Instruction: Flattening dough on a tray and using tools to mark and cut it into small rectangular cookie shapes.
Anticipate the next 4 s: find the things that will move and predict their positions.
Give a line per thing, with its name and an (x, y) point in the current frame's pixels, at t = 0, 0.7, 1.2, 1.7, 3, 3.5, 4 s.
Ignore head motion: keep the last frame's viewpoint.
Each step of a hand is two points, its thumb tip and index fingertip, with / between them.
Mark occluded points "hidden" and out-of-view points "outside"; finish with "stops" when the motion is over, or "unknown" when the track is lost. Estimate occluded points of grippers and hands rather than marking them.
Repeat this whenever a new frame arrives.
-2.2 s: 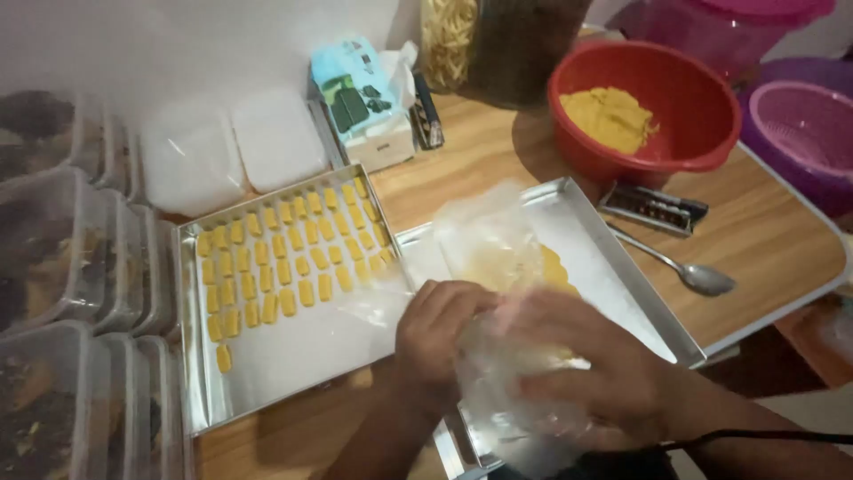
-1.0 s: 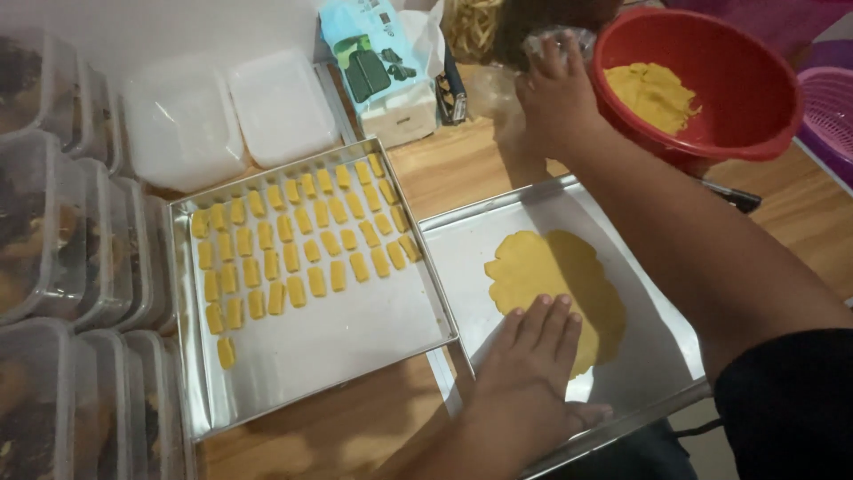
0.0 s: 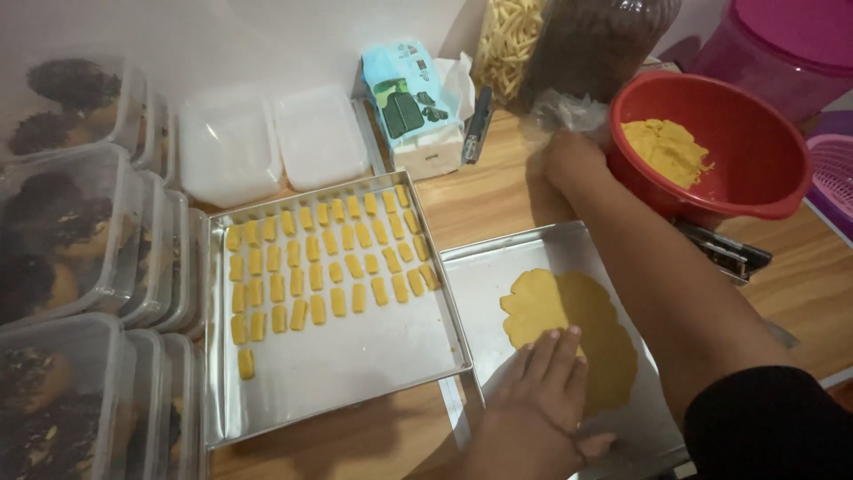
metal tray with flattened dough: (566, 353) (566, 353) (585, 353) (564, 273) (565, 294) stops
metal dough cutter with black handle: (726, 253) (726, 253) (726, 253) (726, 253) (726, 253) (741, 262) (621, 299)
left hand: (607, 446)/(578, 356) (616, 433)/(586, 354) (588, 392)/(551, 322) (608, 460)/(618, 401) (574, 401)/(599, 384) (574, 470)/(601, 422) (572, 456)/(588, 427)
right hand: (558, 159)/(560, 163) (695, 134)/(699, 137) (721, 381)/(699, 340) (725, 253)/(715, 261) (788, 234)/(775, 258) (777, 274)/(776, 275) (639, 334)/(654, 322)

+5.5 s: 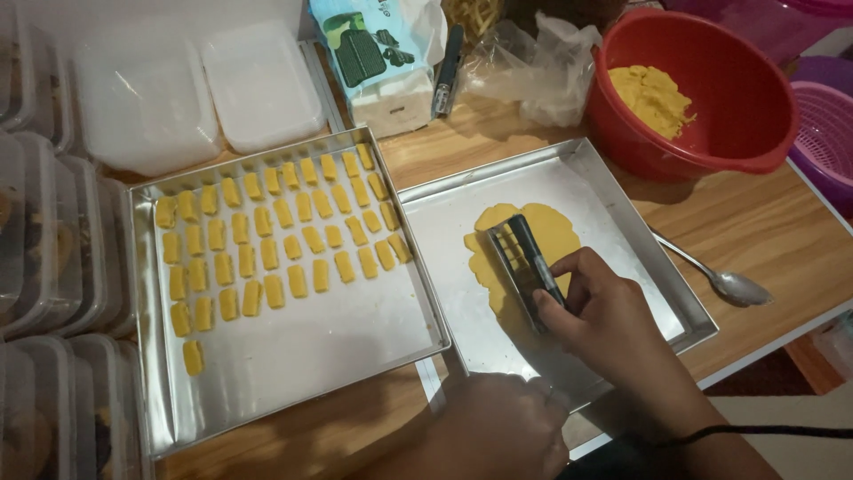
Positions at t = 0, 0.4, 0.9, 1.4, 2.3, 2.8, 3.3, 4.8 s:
metal dough cutter with black handle: (525, 271) (528, 269) (525, 273) (526, 273) (533, 293) (527, 294) (528, 293) (530, 304)
right hand: (537, 301)/(550, 281) (541, 296)/(555, 273) (549, 285)/(548, 271) (569, 279)/(556, 273) (463, 243)/(442, 217) (462, 236)/(443, 204) (463, 234)/(443, 189) (477, 239)/(478, 173)

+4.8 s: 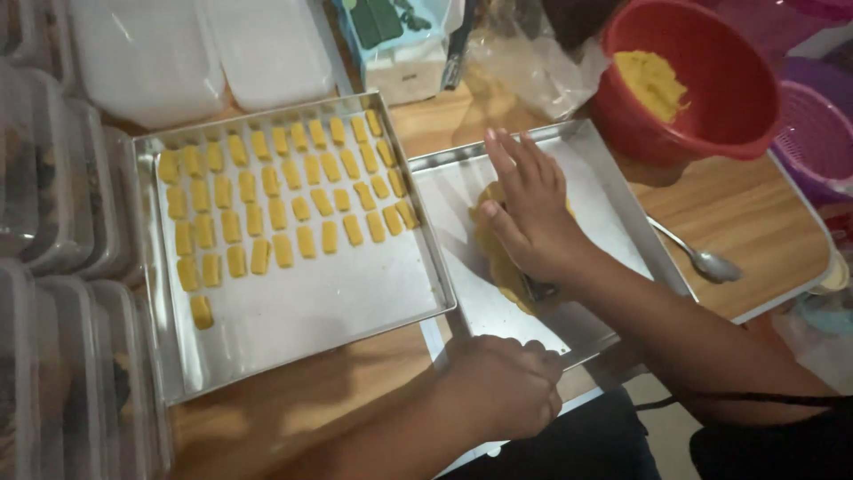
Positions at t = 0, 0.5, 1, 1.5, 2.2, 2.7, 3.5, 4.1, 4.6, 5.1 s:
metal dough cutter with black handle: (533, 267) (533, 263) (525, 242) (527, 245) (593, 213) (574, 225) (564, 222) (562, 223) (559, 225) (571, 243)
right hand: (486, 203)/(490, 140) (469, 214)/(472, 144) (519, 238)/(522, 180) (528, 240)/(527, 181) (599, 202)/(595, 149) (580, 210)/(572, 168) (570, 206)/(563, 161) (566, 210)/(562, 164) (565, 212)/(561, 168) (524, 157)/(508, 122)

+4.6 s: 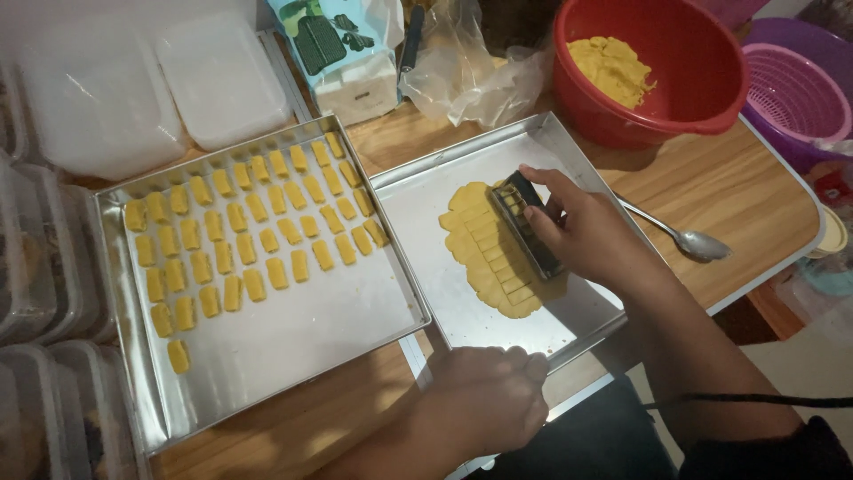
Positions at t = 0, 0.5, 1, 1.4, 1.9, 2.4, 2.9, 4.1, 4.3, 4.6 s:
metal dough cutter with black handle: (528, 227) (539, 245) (532, 245) (531, 247) (529, 240) (533, 253) (526, 232) (529, 240) (531, 241) (524, 228)
left hand: (531, 393)/(521, 384) (531, 394)/(521, 386) (534, 401)/(522, 389) (534, 399)/(524, 382) (539, 397)/(527, 389) (544, 401)/(533, 392) (516, 422)/(526, 399) (543, 388)/(528, 380) stops
right hand: (530, 213)/(524, 169) (478, 165)/(463, 130) (471, 172)/(463, 125) (469, 167)/(466, 119) (490, 179)/(474, 137) (473, 196)/(474, 144) (472, 143)/(453, 116) (488, 190)/(489, 129) (486, 187)/(490, 127) (508, 184)/(517, 134)

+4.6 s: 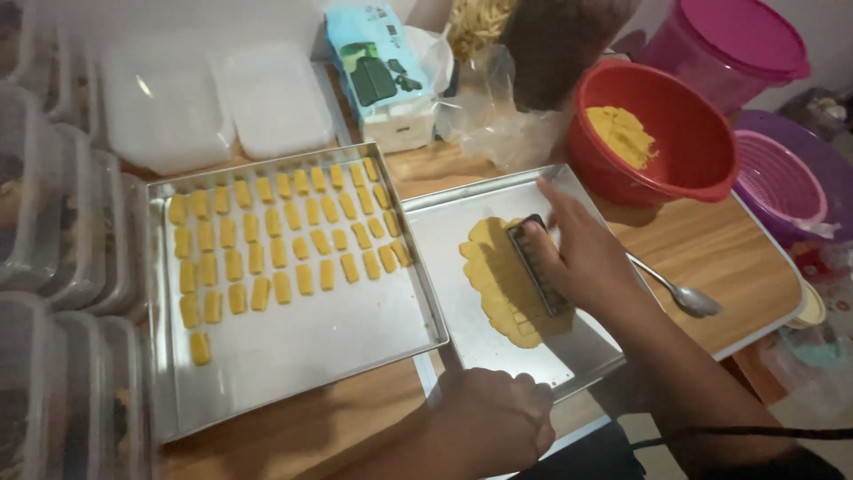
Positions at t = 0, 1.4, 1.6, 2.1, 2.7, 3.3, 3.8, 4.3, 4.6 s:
metal dough cutter with black handle: (540, 265) (568, 249) (631, 229) (651, 251) (605, 261) (728, 259) (596, 278) (754, 267) (683, 250)
right hand: (531, 223)/(540, 181) (569, 231)/(567, 181) (639, 212)/(651, 151) (664, 241)/(674, 184) (613, 250)/(625, 198) (726, 244)/(727, 232) (614, 275)/(615, 208) (762, 258)/(754, 240) (696, 247)/(691, 229)

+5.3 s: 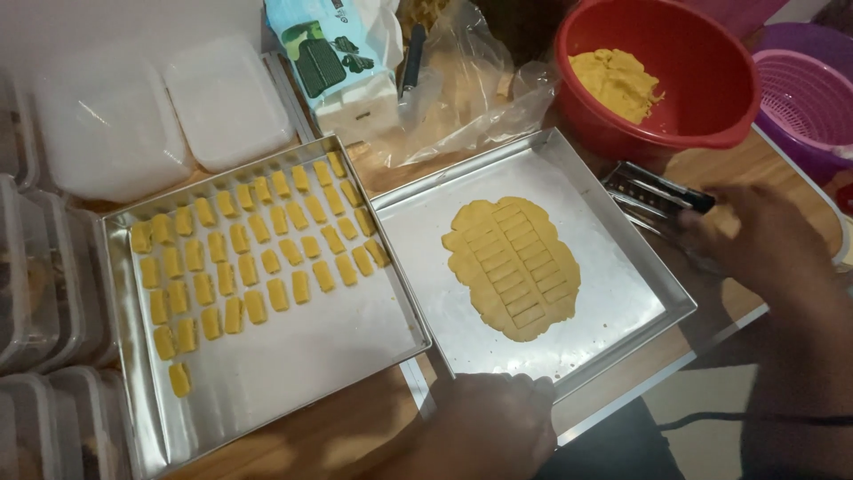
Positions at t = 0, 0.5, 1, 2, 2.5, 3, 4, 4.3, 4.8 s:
metal spoon: (673, 241) (691, 256) (817, 262) (463, 238) (472, 256) (544, 258) (499, 249) (487, 249) (463, 250)
left hand: (532, 420)/(524, 417) (525, 420)/(524, 418) (522, 392)/(512, 389) (516, 327)/(502, 318) (517, 339)/(522, 325) (511, 334)/(517, 329) stops
right hand: (680, 214)/(707, 188) (688, 277)/(707, 259) outside/(783, 220) (554, 312)/(542, 244) (557, 307)/(539, 262) (607, 276)/(560, 287) (581, 247)/(547, 286) (573, 253)/(540, 289) (543, 293)/(543, 265)

